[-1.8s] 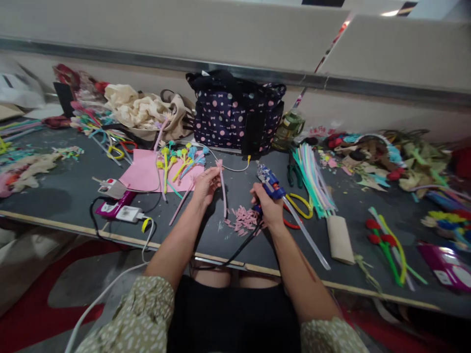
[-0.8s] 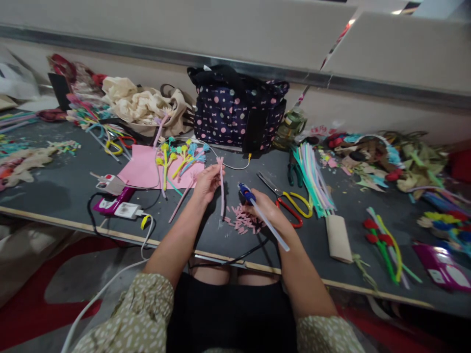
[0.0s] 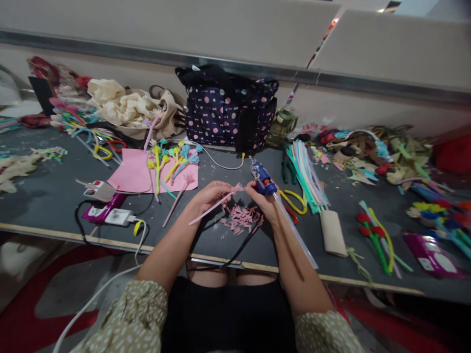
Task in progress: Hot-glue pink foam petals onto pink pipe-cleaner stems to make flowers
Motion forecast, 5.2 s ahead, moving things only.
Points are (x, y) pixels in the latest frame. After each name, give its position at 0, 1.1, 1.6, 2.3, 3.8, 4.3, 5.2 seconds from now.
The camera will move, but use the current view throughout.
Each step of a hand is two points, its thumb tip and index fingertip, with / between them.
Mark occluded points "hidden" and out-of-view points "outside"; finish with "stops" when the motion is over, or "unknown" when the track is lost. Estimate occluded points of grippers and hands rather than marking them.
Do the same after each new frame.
blue hot glue gun: (263, 178) (255, 182) (252, 184) (250, 185) (259, 180) (270, 175) (258, 180)
left hand: (236, 191)/(235, 194) (239, 195)/(235, 198) (238, 196)/(234, 198) (239, 196)/(234, 198) (239, 196)/(238, 197) (234, 184)/(234, 184) (239, 195)/(237, 196)
right hand: (247, 187)/(251, 188) (244, 192)/(247, 189) (245, 193)/(247, 188) (246, 196)/(247, 192) (247, 188)/(251, 186) (257, 181)/(252, 186) (245, 187)/(247, 186)

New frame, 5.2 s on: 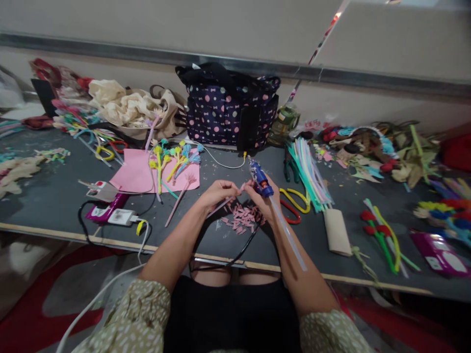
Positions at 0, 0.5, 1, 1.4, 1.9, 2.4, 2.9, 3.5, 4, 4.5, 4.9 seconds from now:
blue hot glue gun: (261, 178) (261, 179) (269, 176) (263, 179) (253, 186) (253, 186) (253, 186) (252, 187) (249, 187) (258, 182) (244, 191)
pink pipe-cleaner flower: (224, 203) (225, 203) (227, 201) (224, 193) (224, 191) (225, 192) (225, 193) (225, 193) (225, 190) (220, 187) (216, 184)
left hand: (241, 194)/(239, 195) (241, 194)/(240, 195) (241, 190)/(239, 192) (231, 176)/(231, 178) (229, 174)/(230, 176) (230, 175)/(230, 177) (230, 175)/(231, 177) (230, 175)/(231, 177) (230, 175)/(229, 179) (224, 171)/(224, 173) (219, 168)/(219, 169)
right hand: (248, 186)/(249, 185) (249, 186)/(251, 186) (254, 181)/(255, 183) (253, 185)/(247, 191) (242, 192)/(239, 196) (241, 192)/(241, 200) (240, 192)/(245, 203) (238, 193)/(245, 203) (237, 194)/(245, 204) (245, 188)/(250, 193) (241, 205)/(244, 200)

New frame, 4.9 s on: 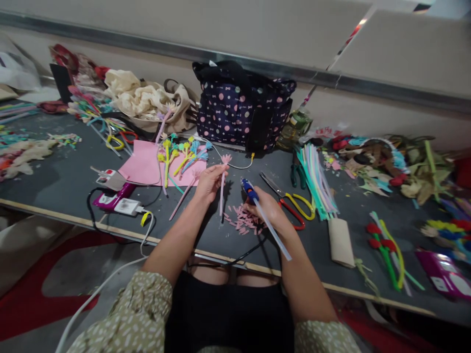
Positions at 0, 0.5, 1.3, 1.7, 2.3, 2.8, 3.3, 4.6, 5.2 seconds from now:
blue hot glue gun: (249, 191) (250, 190) (279, 176) (276, 178) (272, 179) (271, 180) (271, 180) (285, 177) (272, 181)
pink pipe-cleaner flower: (223, 182) (222, 182) (227, 198) (230, 202) (230, 203) (229, 203) (229, 204) (233, 195) (227, 187)
left hand: (228, 167)/(227, 168) (228, 167)/(227, 168) (245, 187)/(242, 189) (247, 194)/(245, 196) (249, 195)/(246, 198) (248, 195)/(246, 198) (249, 195)/(246, 197) (246, 185)/(244, 187) (237, 173)/(237, 175)
right hand: (246, 205)/(249, 201) (247, 203)/(249, 198) (261, 183)/(264, 183) (259, 185)/(261, 187) (258, 187)/(260, 188) (258, 187)/(259, 188) (259, 187)/(261, 187) (266, 181)/(270, 183) (259, 185)/(253, 190)

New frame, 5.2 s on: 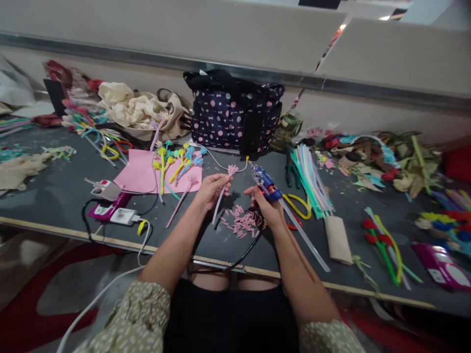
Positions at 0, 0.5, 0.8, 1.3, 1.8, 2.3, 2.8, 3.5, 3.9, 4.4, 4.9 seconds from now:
blue hot glue gun: (266, 183) (257, 190) (254, 191) (253, 191) (255, 191) (255, 190) (255, 191) (253, 191) (252, 191) (252, 192) (261, 186)
right hand: (253, 188)/(248, 193) (244, 194)/(240, 198) (241, 195)/(239, 199) (241, 195)/(241, 201) (241, 194)/(242, 202) (241, 195)/(243, 204) (240, 196)/(245, 207) (240, 198)/(247, 208) (239, 198)/(249, 207) (239, 198)/(249, 206) (248, 191)/(253, 198)

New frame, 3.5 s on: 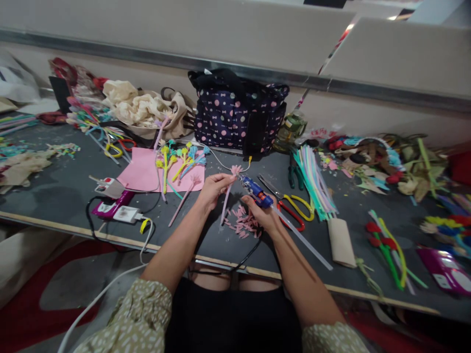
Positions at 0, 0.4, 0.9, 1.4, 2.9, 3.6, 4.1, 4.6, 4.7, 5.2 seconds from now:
blue hot glue gun: (256, 191) (255, 191) (256, 192) (264, 186) (242, 199) (258, 189) (240, 200) (260, 188) (264, 186) (260, 188)
pink pipe-cleaner flower: (227, 192) (227, 192) (228, 191) (225, 190) (220, 185) (221, 187) (221, 187) (222, 187) (222, 188) (226, 192)
left hand: (236, 178)/(235, 180) (236, 178)/(235, 180) (235, 177)/(235, 180) (233, 176)/(232, 177) (225, 171)/(224, 172) (228, 173)/(227, 174) (228, 173)/(228, 174) (229, 174)/(228, 175) (230, 175)/(229, 176) (236, 179)/(234, 180)
right hand: (243, 198)/(250, 208) (243, 198)/(252, 207) (243, 198)/(252, 207) (251, 191)/(257, 198) (244, 211)/(245, 206) (247, 201)/(251, 199) (241, 216)/(243, 210) (248, 200)/(253, 198) stops

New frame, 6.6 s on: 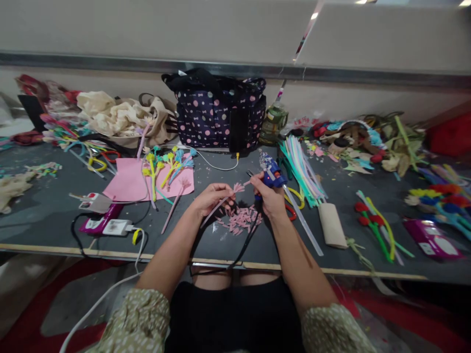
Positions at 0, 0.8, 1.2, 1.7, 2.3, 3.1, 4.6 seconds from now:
blue hot glue gun: (272, 174) (259, 176) (257, 178) (254, 181) stops
pink pipe-cleaner flower: (223, 202) (220, 205) (220, 205) (219, 206) (219, 208) (219, 208) (213, 190)
left hand: (235, 194)/(232, 195) (236, 196)/(233, 198) (236, 196)/(234, 197) (236, 196)/(234, 198) (236, 196)/(234, 198) (237, 196)/(234, 197) (215, 175)/(216, 179)
right hand: (252, 178)/(257, 179) (245, 184)/(250, 185) (244, 186)/(249, 186) (245, 188)/(250, 187) (246, 189)/(249, 188) (246, 190)/(249, 189) (241, 186)/(242, 188)

